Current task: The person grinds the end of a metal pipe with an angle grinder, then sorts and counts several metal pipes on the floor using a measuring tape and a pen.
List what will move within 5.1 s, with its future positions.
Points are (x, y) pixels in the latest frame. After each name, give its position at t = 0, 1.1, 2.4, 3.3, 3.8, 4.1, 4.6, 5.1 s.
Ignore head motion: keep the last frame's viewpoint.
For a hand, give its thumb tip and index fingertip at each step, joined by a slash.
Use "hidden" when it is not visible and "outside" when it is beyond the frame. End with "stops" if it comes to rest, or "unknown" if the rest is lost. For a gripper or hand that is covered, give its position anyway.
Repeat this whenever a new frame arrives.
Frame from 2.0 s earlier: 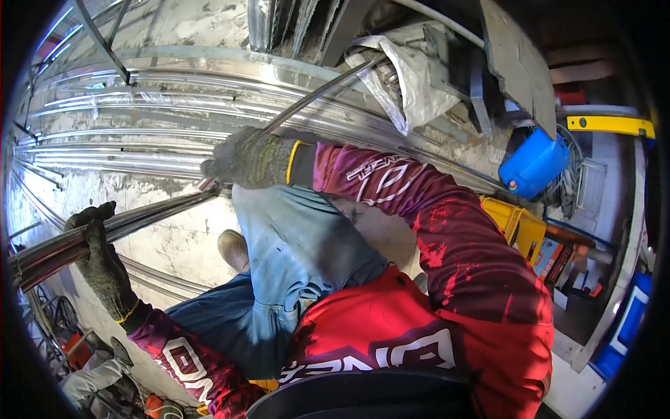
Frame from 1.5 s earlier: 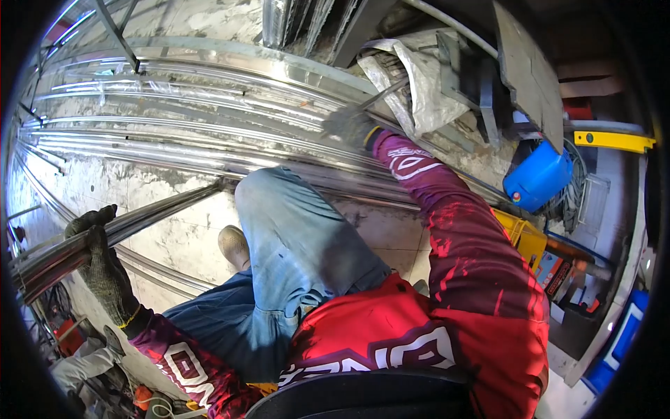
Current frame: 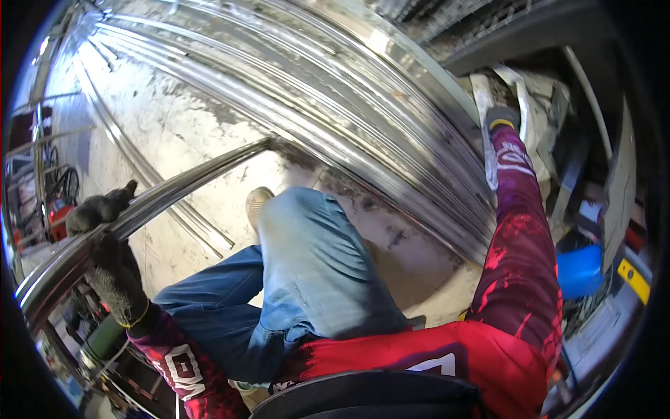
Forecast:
bundle of steel pipes: (147, 204) (102, 212) (59, 232) (100, 208) (114, 204) (118, 209) (139, 207) (181, 187)
single steel pipe: hidden (292, 91) (56, 337) (270, 235) (444, 176) (471, 136) (479, 129) (480, 133)
left hand: (103, 232)/(99, 212) (102, 197)/(95, 182) (69, 252)/(44, 189) (81, 192)/(76, 182) (80, 188)/(76, 181) (81, 197)/(79, 192) (81, 227)/(83, 215) (106, 242)/(88, 229)
right hand: (491, 113)/(494, 114) (312, 73)/(319, 62) (54, 244)/(38, 202) (163, 273)/(145, 251) (349, 170)/(338, 148) (421, 134)/(414, 124) (482, 100)/(488, 92) (514, 137)/(518, 124)

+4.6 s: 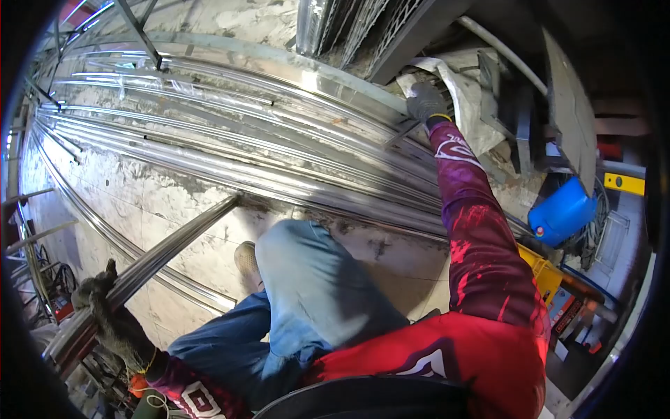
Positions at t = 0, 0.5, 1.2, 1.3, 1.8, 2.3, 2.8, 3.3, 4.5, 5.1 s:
bundle of steel pipes: (141, 270) (172, 251) (162, 260) (156, 267) (160, 258) (153, 272) (109, 292) (95, 285) (97, 292) (90, 297)
second bundle of steel pipes: hidden hidden hidden hidden (447, 134) (433, 145) (402, 57) hidden (125, 289) (115, 309)
left hand: (96, 294)/(94, 284) (118, 309)/(101, 298) (107, 312)/(91, 301) (98, 312)/(85, 302) (99, 299)/(96, 282) (109, 305)/(102, 288) (100, 271)/(95, 265) (92, 265)/(96, 271) (111, 291)/(101, 282) (109, 301)/(84, 274)
right hand: (410, 97)/(414, 87) (455, 117)/(455, 104) (449, 111)/(446, 112) (450, 112)/(453, 105) (438, 131)/(437, 119) (434, 149)/(431, 144) (384, 75)/(358, 42) unknown

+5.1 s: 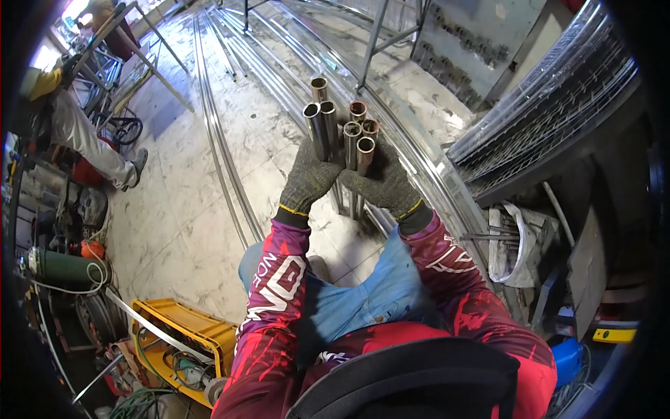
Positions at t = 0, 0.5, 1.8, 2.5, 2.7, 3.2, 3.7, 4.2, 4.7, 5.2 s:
bundle of steel pipes: (327, 145) (331, 148) (336, 148) (335, 148) (318, 141) (316, 146) (308, 147) (319, 155) (312, 183) (294, 178)
second bundle of steel pipes: (359, 166) (362, 165) (370, 157) (366, 152) (374, 152) (381, 152) (388, 151) (385, 155) (420, 182) (456, 241)
left hand: (349, 160)/(347, 134) (350, 168)/(351, 141) (360, 172)/(354, 144) (359, 169)/(355, 140) (342, 148)/(333, 139) (336, 156)/(328, 150) (332, 148)/(322, 146) (334, 154)/(333, 148) (290, 145)/(287, 140) (283, 147)/(277, 144)
right hand: (345, 176)/(353, 132) (346, 180)/(348, 140) (354, 164)/(357, 139) (348, 157)/(349, 137) (356, 154)/(357, 137) (360, 151)/(363, 138) (371, 150)/(371, 140) (374, 167)/(374, 170) (411, 182)/(410, 171) (450, 243)/(448, 231)

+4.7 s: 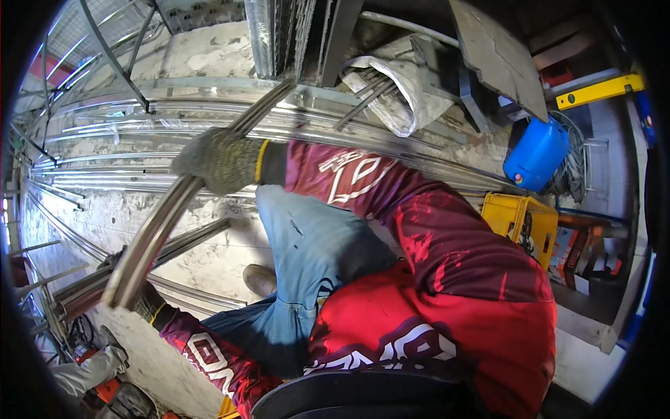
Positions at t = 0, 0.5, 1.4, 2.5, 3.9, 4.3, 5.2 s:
bundle of steel pipes: (157, 257) (143, 270) (149, 264) (148, 262) (146, 258) (143, 260) (117, 276)
second bundle of steel pipes: (204, 168) (311, 161) (367, 140) (360, 122) (361, 128) (370, 116) hidden
right hand: (197, 178)/(185, 173) (307, 168)/(294, 161) (363, 131)/(362, 131) (371, 111)/(367, 105) (325, 171)/(328, 170) (332, 148)/(330, 146) (270, 132)/(263, 122)

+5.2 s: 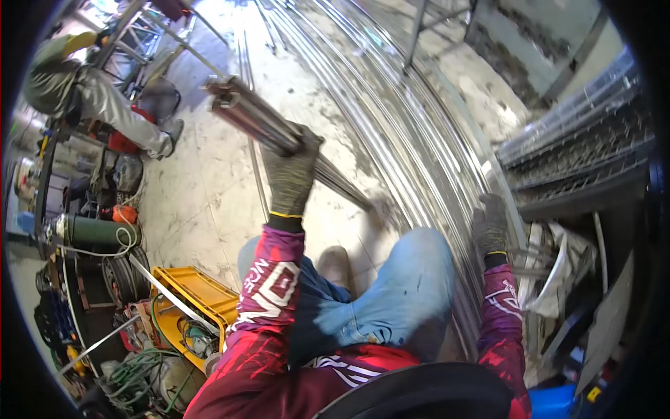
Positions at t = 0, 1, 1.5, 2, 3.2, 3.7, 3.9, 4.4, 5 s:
bundle of steel pipes: (293, 147) (346, 146) (328, 154) (330, 152) (325, 159) (322, 163) (326, 163) (340, 186) hidden
left hand: (311, 134)/(305, 133) (366, 181)/(358, 159) (360, 185)/(350, 166) (362, 182)/(350, 170) (362, 167)/(343, 149) (353, 190)/(342, 162) (362, 183)/(347, 164) (372, 182)/(361, 162) outside
right hand: (480, 209)/(484, 198) (301, 151)/(304, 120) (282, 166)/(285, 132) (290, 172)/(280, 126) (292, 169)/(283, 133) (295, 168)/(282, 137) (295, 172)/(282, 134) (308, 181)/(307, 165) unknown

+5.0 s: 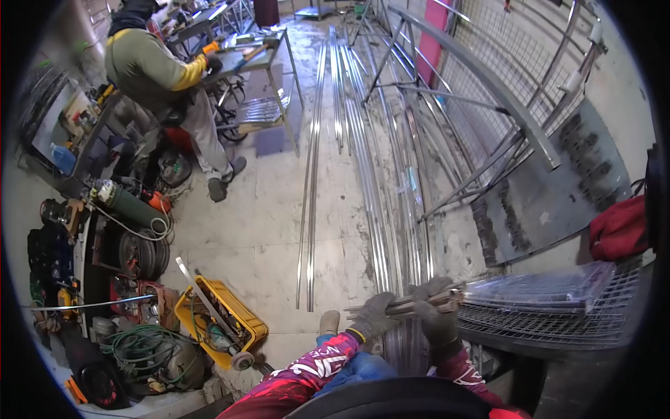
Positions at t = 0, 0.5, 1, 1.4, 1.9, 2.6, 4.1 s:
bundle of steel pipes: (408, 306) (396, 303) (360, 206) (360, 148) (365, 66) (360, 21) outside
left hand: (398, 316)/(395, 297) (323, 336)/(317, 324) (296, 273)/(300, 273) (302, 221)/(302, 222) (320, 135)/(317, 138) (321, 82)/(325, 82) (290, 21)/(292, 24)
right hand: (418, 303)/(425, 299) (458, 273)/(464, 254) (348, 119)/(355, 106) (348, 58)/(358, 53) outside outside outside

